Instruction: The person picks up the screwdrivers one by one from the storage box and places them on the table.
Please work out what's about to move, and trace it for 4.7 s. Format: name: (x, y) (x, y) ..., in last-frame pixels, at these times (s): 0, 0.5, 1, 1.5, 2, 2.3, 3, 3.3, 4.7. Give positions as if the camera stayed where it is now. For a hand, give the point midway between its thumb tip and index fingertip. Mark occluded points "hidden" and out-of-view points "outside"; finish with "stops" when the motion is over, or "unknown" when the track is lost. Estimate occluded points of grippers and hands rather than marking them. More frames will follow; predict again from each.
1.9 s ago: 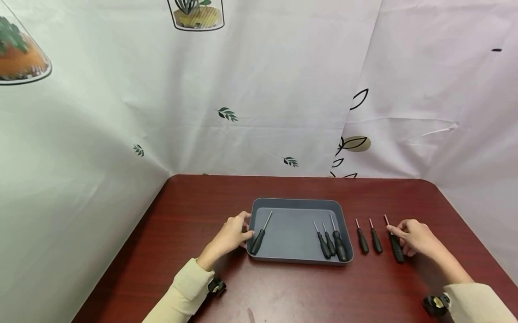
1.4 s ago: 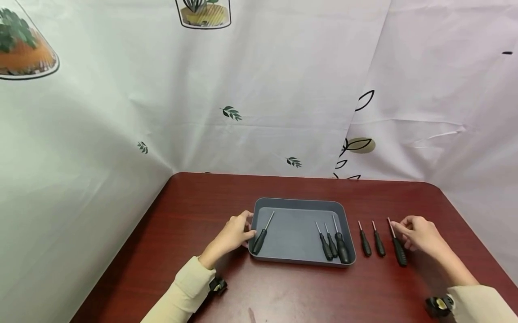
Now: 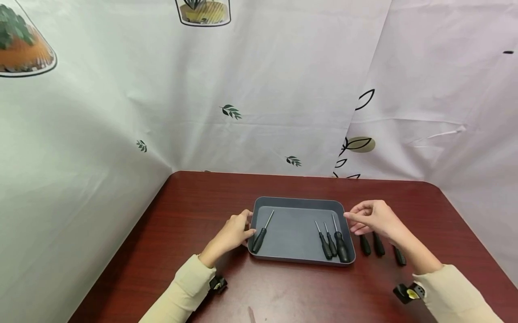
right hand: (346, 218) (317, 216) (300, 217) (283, 224) (272, 227) (268, 228) (261, 233) (261, 233) (257, 234)

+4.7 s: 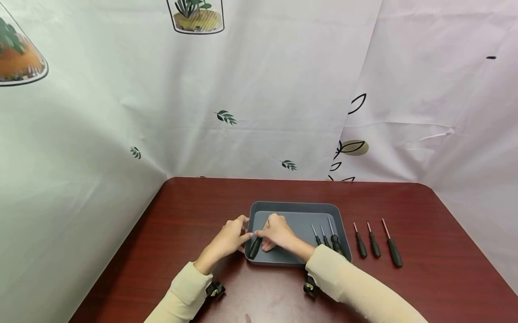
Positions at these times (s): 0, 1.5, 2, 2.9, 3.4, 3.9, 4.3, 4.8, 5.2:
long black-handled screwdriver: (259, 240) (261, 240) (262, 240) (264, 239) (267, 239) (274, 235) (280, 234) (285, 234) (291, 232)
right hand: (254, 240) (254, 239) (255, 239) (258, 240) (263, 239) (269, 237) (277, 236) (281, 235) (287, 234)

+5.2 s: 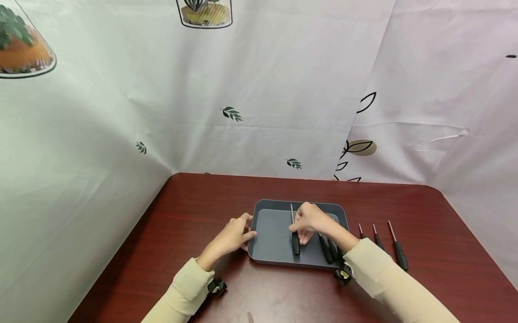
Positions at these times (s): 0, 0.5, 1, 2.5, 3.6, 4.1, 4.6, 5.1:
long black-handled screwdriver: (295, 231) (305, 230) (320, 229) (397, 232) (417, 244) stops
right hand: (291, 233) (302, 231) (317, 230) (396, 234) (417, 246) (416, 245) (417, 245) (418, 237)

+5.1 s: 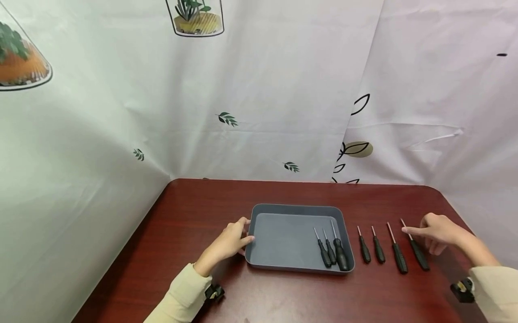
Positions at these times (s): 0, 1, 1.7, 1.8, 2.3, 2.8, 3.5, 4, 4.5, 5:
left hand: (249, 233) (249, 234) (250, 233) (250, 233) (249, 231) (260, 236) (279, 237) (296, 241) (315, 245) (327, 248)
right hand: (416, 239) (417, 234) (411, 229) (407, 229) (378, 230) (355, 233) (344, 233) (340, 232) stops

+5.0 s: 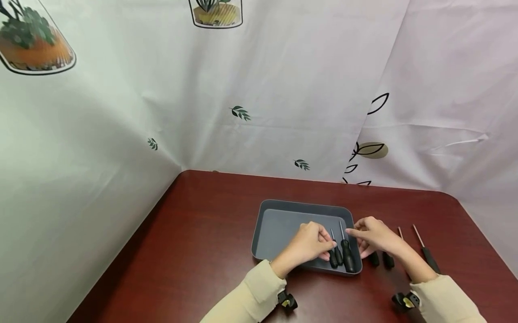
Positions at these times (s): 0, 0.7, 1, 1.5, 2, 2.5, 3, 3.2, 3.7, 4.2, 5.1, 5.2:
small black-handled screwdriver: (330, 251) (331, 251) (330, 251) (331, 250) (331, 251) (330, 249) (329, 248) (328, 248) (325, 247) (326, 245) (325, 241) (325, 240)

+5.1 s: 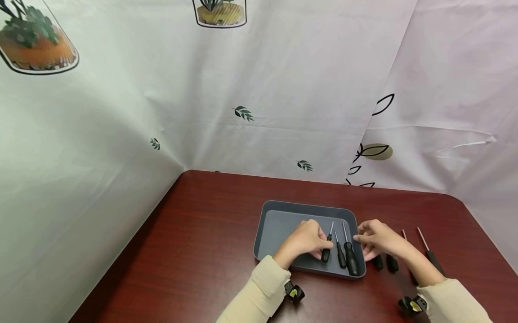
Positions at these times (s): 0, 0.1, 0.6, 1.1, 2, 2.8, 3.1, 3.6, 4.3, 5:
small black-handled screwdriver: (328, 243) (328, 242) (327, 241) (319, 237) (297, 231) (281, 223) (274, 221) (263, 220) (250, 219) (247, 222)
left hand: (329, 251) (328, 250) (327, 248) (318, 243) (296, 237) (278, 228) (271, 226) (259, 224) (246, 222) (242, 227)

